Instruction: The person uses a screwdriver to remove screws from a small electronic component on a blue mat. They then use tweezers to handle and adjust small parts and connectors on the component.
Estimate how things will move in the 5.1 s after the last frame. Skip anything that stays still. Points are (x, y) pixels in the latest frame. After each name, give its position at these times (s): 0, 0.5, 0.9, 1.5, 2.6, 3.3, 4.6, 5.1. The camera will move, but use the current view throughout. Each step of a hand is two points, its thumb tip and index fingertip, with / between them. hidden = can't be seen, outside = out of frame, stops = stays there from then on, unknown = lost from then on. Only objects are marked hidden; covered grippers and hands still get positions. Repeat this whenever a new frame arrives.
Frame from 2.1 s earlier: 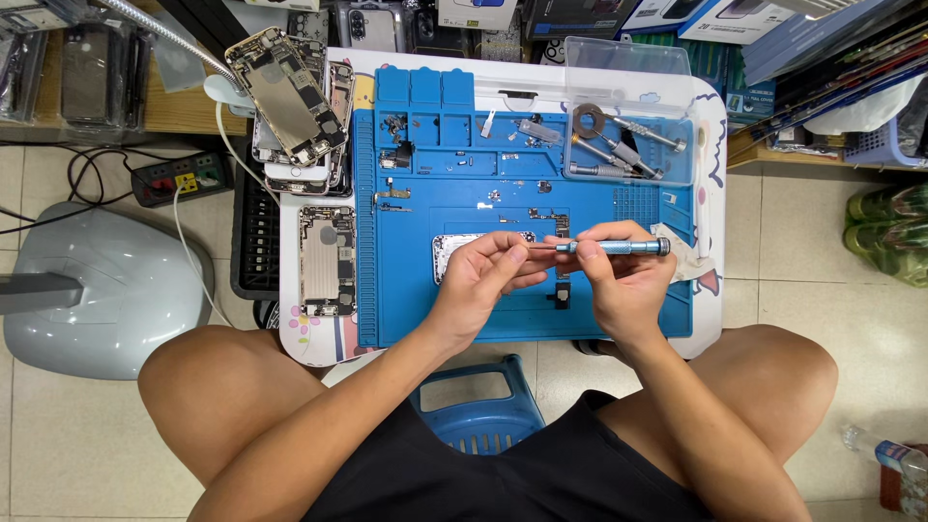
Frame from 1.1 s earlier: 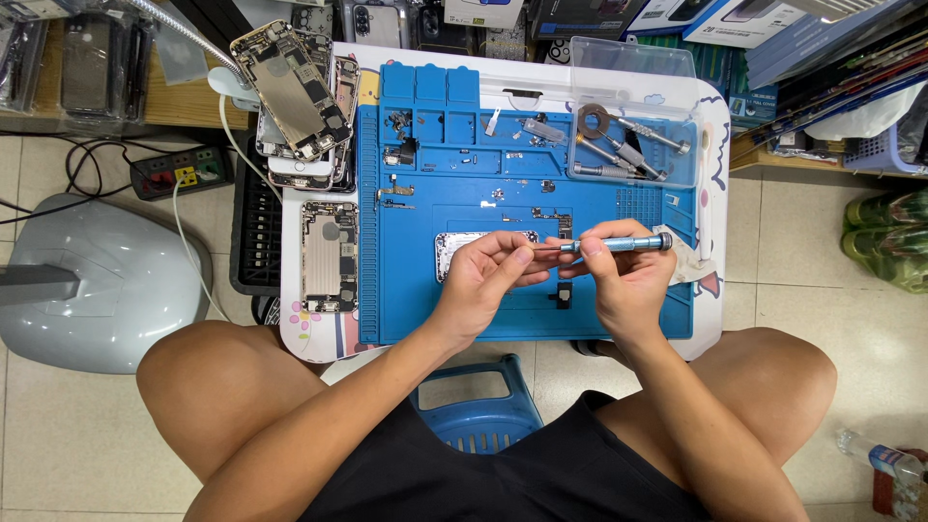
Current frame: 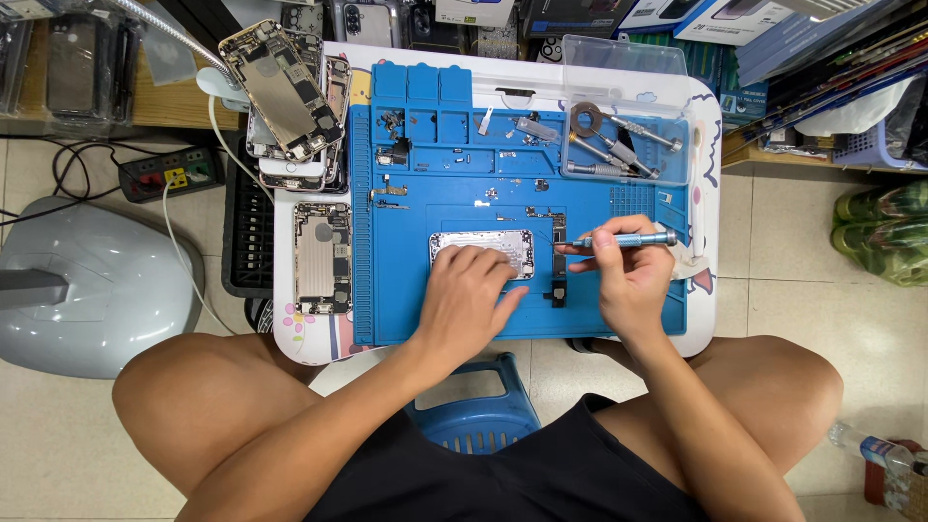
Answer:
blue metal precision screwdriver: (621, 239) (576, 258) (566, 259) (561, 258) (550, 265) (541, 267) hidden hidden
left hand: (524, 289)/(515, 278) (532, 314)/(518, 275) (529, 317)/(517, 274) stops
right hand: (598, 228)/(595, 236) (551, 252)/(557, 259) (541, 256)/(547, 261) (535, 255)/(541, 261) (527, 259)/(534, 249) (535, 250)/(529, 251) (536, 265)/(531, 253) (541, 257)/(541, 257)

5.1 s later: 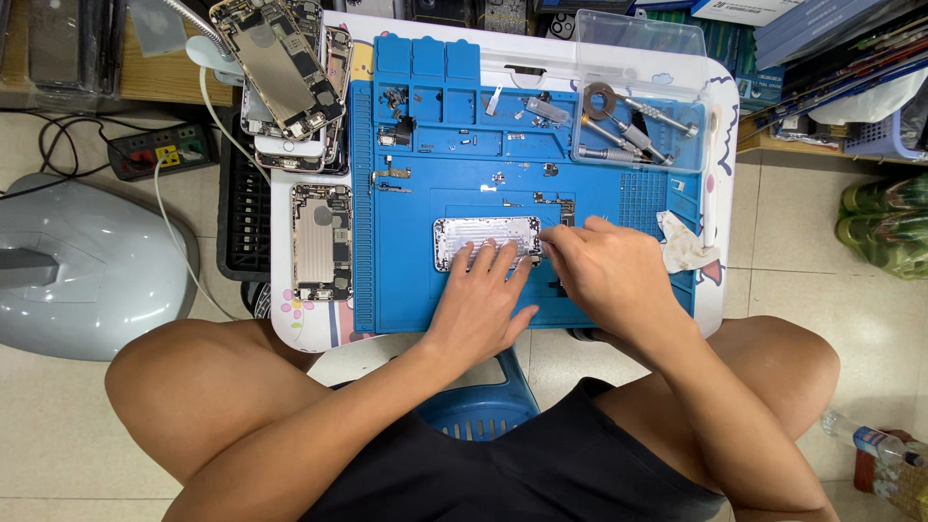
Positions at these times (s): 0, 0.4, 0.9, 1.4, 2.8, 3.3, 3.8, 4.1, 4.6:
blue metal precision screwdriver: hidden hidden hidden (552, 250) hidden (559, 254) (551, 253) (614, 234) (673, 201)
left hand: (534, 311)/(527, 264) (533, 310)/(526, 263) (534, 311)/(527, 263) (534, 310)/(526, 263) (467, 270)/(478, 227) (468, 272)/(484, 231) (467, 273)/(483, 230) (466, 270)/(484, 229) (465, 265)/(485, 224)
right hand: (555, 246)/(556, 246) (554, 245)/(560, 250) (545, 252)/(549, 247) (548, 248)/(554, 250) (553, 251)/(554, 255) (557, 249)/(556, 237) (549, 249)/(548, 235) (596, 224)/(598, 211) (703, 175)/(683, 191)

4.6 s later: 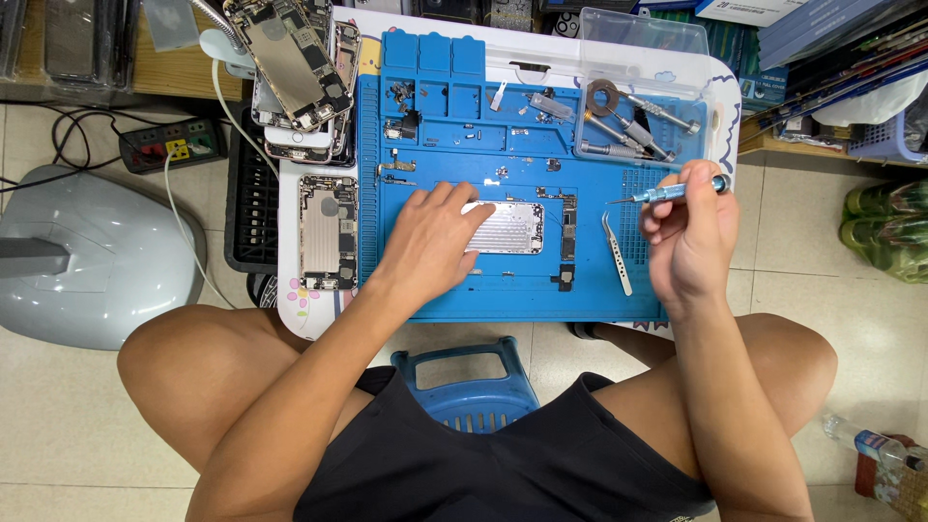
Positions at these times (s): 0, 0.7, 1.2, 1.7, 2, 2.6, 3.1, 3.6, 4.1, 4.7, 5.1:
blue metal precision screwdriver: (671, 191) (649, 200) (648, 202) (642, 204) (649, 203) (628, 203) (629, 204) (629, 208) (627, 215) stops
left hand: (466, 254)/(487, 214) (448, 291)/(446, 286) (445, 276)/(449, 287) (454, 290)/(455, 294) (526, 239)/(529, 244) (535, 195)/(540, 197) (534, 198)/(539, 198) (543, 207)/(550, 205) (546, 209)/(550, 206) stops
right hand: (700, 165)/(681, 181) (624, 197)/(621, 195) (619, 199)/(617, 196) (611, 200)/(608, 197) (614, 198)/(618, 197) (602, 194)/(600, 193) (603, 197)/(603, 194) (602, 203)/(602, 199) (585, 213)/(589, 206) stops

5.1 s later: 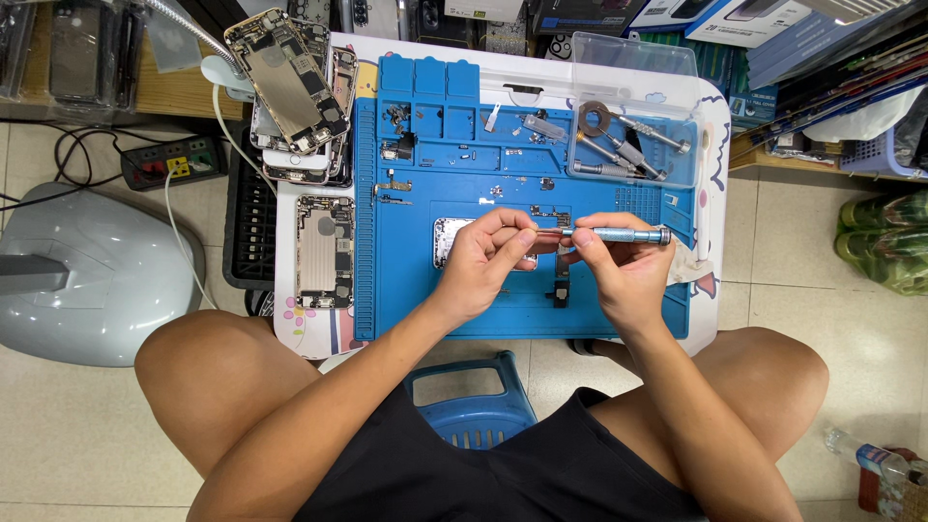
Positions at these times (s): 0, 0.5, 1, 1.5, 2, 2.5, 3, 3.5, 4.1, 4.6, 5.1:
blue metal precision screwdriver: (609, 233) (609, 236) (597, 251) (574, 257) (568, 259) stops
left hand: (534, 235)/(537, 230) (524, 228)/(541, 231) (504, 270)/(505, 260) (510, 277)/(514, 265) (506, 277)/(515, 263) (500, 272)/(516, 263) stops
right hand: (570, 230)/(573, 224) (577, 231)/(577, 228) (564, 248)/(568, 249) (546, 257)/(550, 260) (541, 258)/(545, 260) stops

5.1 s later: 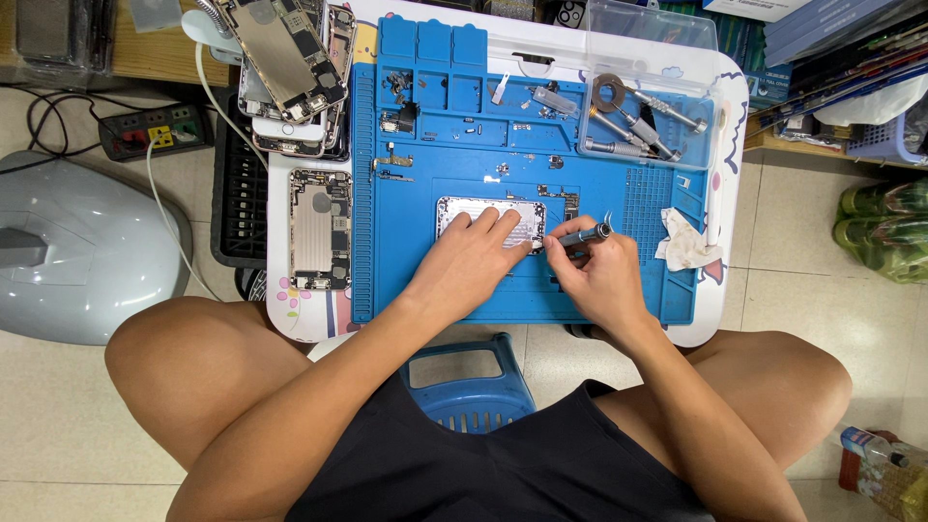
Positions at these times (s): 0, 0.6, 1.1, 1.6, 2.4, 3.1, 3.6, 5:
blue metal precision screwdriver: (577, 236) (577, 236) (566, 248) (565, 247) (558, 247) stops

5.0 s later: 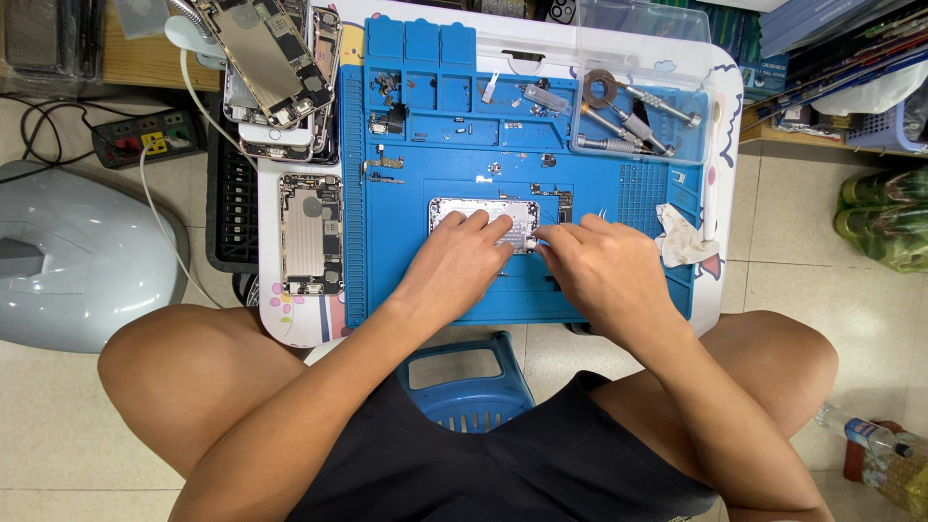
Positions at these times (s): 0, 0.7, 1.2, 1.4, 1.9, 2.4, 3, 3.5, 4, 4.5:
blue metal precision screwdriver: (548, 244) (548, 244) (541, 244) hidden hidden hidden (545, 245) (544, 241) (633, 192) (661, 132)
left hand: (494, 260)/(505, 248) (496, 258)/(504, 247) (494, 259)/(504, 249) (497, 256)/(507, 246) (515, 282)/(515, 250) (513, 278)/(518, 247) (511, 264)/(516, 248) (507, 262)/(516, 248) (512, 268)/(521, 253) (516, 267)/(523, 253)
right hand: (552, 245)/(547, 239) (550, 238)/(546, 226) (544, 241)/(542, 241) (546, 242)/(545, 242) (555, 245)/(561, 247) (551, 247)/(551, 251) (550, 248)/(550, 246) (551, 247)/(550, 242) (625, 186)/(619, 183) (662, 138)/(666, 121)

